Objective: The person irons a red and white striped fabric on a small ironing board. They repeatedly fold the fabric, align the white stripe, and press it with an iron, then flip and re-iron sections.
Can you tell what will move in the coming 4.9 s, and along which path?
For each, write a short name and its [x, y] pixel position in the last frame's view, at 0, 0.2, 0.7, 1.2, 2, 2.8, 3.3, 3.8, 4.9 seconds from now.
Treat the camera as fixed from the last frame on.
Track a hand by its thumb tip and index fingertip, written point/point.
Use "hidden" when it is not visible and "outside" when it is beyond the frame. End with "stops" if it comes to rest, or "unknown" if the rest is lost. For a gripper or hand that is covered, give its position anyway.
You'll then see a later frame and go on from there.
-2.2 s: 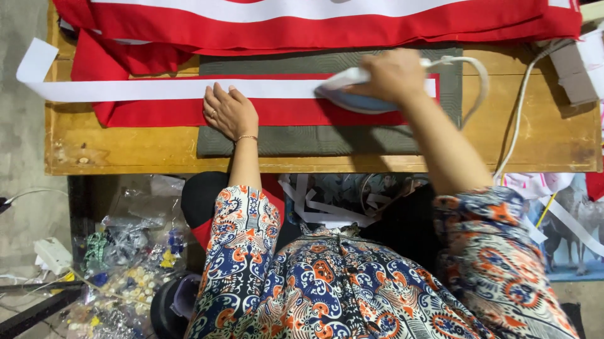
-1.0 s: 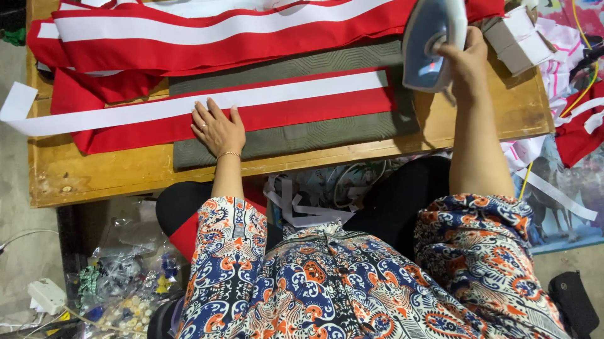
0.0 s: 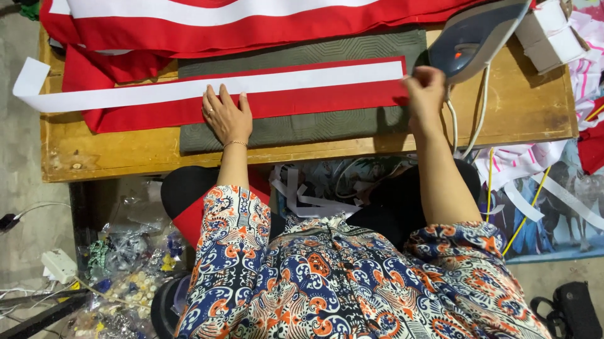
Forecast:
long red fabric strip: [219, 108] [219, 108] [237, 109] [271, 110] [272, 108] [346, 106] [369, 115] [381, 121] [397, 112]
long white strip: [200, 89] [200, 89] [217, 86] [264, 88] [273, 86] [347, 87] [366, 96] [368, 100] [387, 92]
left hand: [243, 96]/[222, 88] [240, 98]/[220, 90] [246, 98]/[227, 87] [339, 101]/[331, 79] [430, 128]/[437, 117] [278, 96]/[260, 80] [268, 100]/[253, 82] [243, 103]/[224, 74] [231, 101]/[218, 84]
right hand: [405, 77]/[425, 70] [381, 93]/[401, 77] [404, 109]/[409, 102] [462, 100]/[476, 102] [483, 107]/[479, 105] [527, 113]/[534, 105] unknown

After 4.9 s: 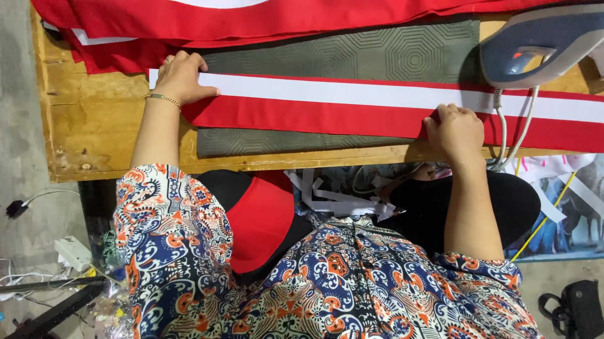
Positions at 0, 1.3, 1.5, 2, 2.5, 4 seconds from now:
long red fabric strip: [406, 120] [394, 123] [391, 125] [387, 118] [382, 120] [394, 127]
long white strip: [396, 97] [394, 101] [394, 102] [382, 94] [377, 95] [399, 102]
left hand: [220, 93]/[204, 73] [202, 88]/[178, 82] [198, 85]/[179, 81] [184, 88]/[165, 73] [146, 64]/[136, 70] [411, 121]/[412, 89]
right hand: [426, 119]/[442, 120] [428, 120]/[435, 116] [429, 118]/[436, 116] [430, 106]/[438, 108] [432, 109]/[440, 109] [392, 130]/[409, 97]

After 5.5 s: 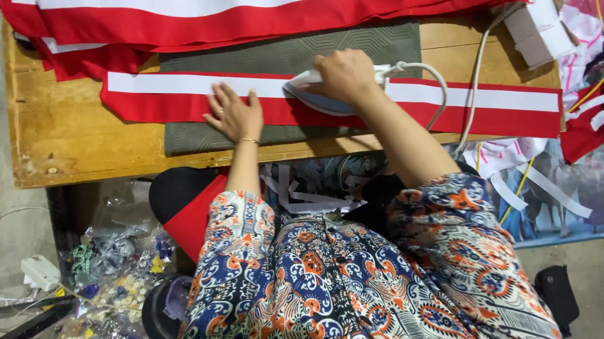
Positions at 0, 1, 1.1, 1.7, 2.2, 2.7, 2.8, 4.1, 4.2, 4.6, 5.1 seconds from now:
blue and white iron: [332, 90] [358, 92] [394, 93] [351, 86] [331, 93] [420, 92] [404, 91] [264, 93] [264, 93] [384, 90] [389, 90]
left hand: [251, 90]/[221, 83] [236, 90]/[211, 83] [236, 90]/[211, 83] [234, 92]/[210, 84] [234, 92]/[213, 84] [227, 93]/[205, 84] [227, 93]/[206, 84] [217, 103]/[203, 93] [217, 103]/[205, 93] [219, 92]/[195, 89] [217, 96]/[198, 88]
right hand: [303, 88]/[329, 72] [335, 86]/[351, 71] [372, 86]/[390, 70] [324, 82]/[350, 66] [303, 91]/[327, 73] [399, 88]/[430, 72] [382, 88]/[412, 71] [229, 90]/[247, 72] [230, 91]/[248, 72] [353, 89]/[377, 73] [359, 89]/[388, 73]

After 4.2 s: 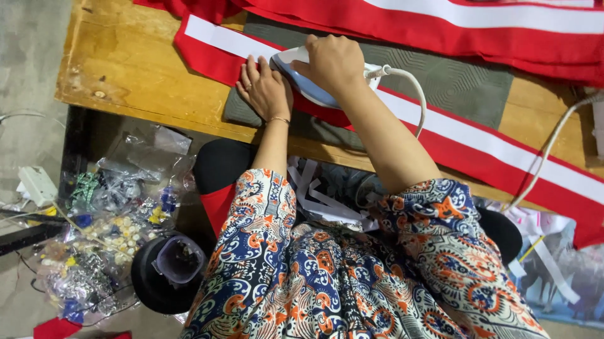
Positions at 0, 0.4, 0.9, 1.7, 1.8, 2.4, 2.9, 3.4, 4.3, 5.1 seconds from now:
blue and white iron: [316, 77] [434, 118] [437, 119] [342, 77] [343, 75] [466, 133] [408, 114] [348, 93] [426, 123] [423, 124]
left hand: [271, 71]/[262, 57] [279, 61]/[256, 49] [275, 64]/[260, 49] [271, 63]/[259, 49] [272, 62]/[261, 47] [281, 60]/[262, 48] [275, 61]/[262, 51] [277, 61]/[262, 53] [281, 67]/[263, 56] [281, 66]/[267, 57]
right hand: [293, 65]/[318, 51] [415, 106]/[444, 99] [421, 108]/[454, 102] [321, 58]/[348, 48] [321, 58]/[348, 50] [451, 121]/[483, 115] [389, 105]/[423, 97] [328, 79]/[355, 67] [420, 115]/[434, 93] [408, 112]/[438, 104]

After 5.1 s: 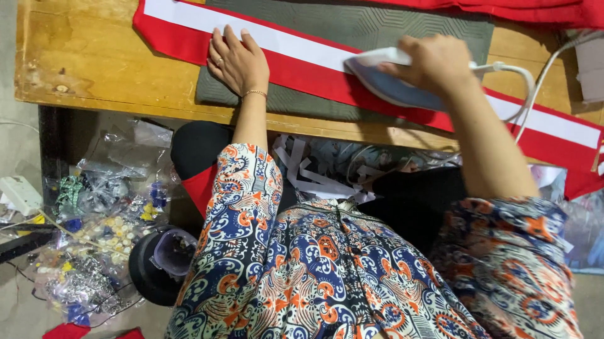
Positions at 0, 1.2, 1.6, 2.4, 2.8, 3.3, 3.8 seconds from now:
blue and white iron: [398, 78] [345, 61] [485, 97] [333, 57] [435, 81] [401, 79] [341, 62]
left hand: [242, 32]/[227, 25] [248, 23]/[227, 20] [253, 25]/[228, 20] [248, 23]/[230, 20] [248, 24]/[229, 20] [248, 38]/[222, 22] [252, 35]/[222, 23]
right hand: [381, 67]/[412, 55] [325, 47]/[353, 32] [474, 82]/[508, 74] [310, 46]/[335, 28] [417, 65]/[450, 60] [384, 69]/[416, 55] [321, 51]/[348, 33]

